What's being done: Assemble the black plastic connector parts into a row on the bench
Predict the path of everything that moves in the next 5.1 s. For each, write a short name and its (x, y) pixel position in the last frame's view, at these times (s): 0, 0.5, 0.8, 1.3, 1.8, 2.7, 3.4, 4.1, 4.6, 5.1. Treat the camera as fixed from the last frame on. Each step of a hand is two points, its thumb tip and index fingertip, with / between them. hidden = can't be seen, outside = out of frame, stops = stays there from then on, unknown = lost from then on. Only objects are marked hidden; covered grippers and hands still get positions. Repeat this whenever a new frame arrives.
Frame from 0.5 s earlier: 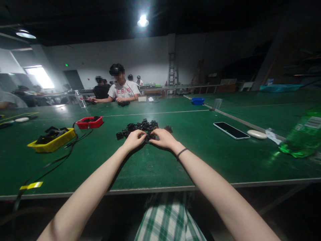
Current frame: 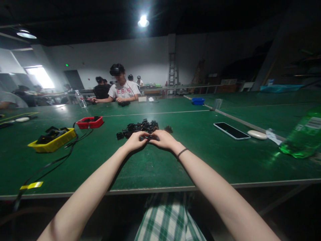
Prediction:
right hand: (150, 141)/(150, 137) (150, 142)/(150, 136) (153, 135)/(153, 133) (157, 136)/(151, 131) (157, 137)/(150, 132) (158, 137)/(149, 133) (157, 137)/(149, 132) stops

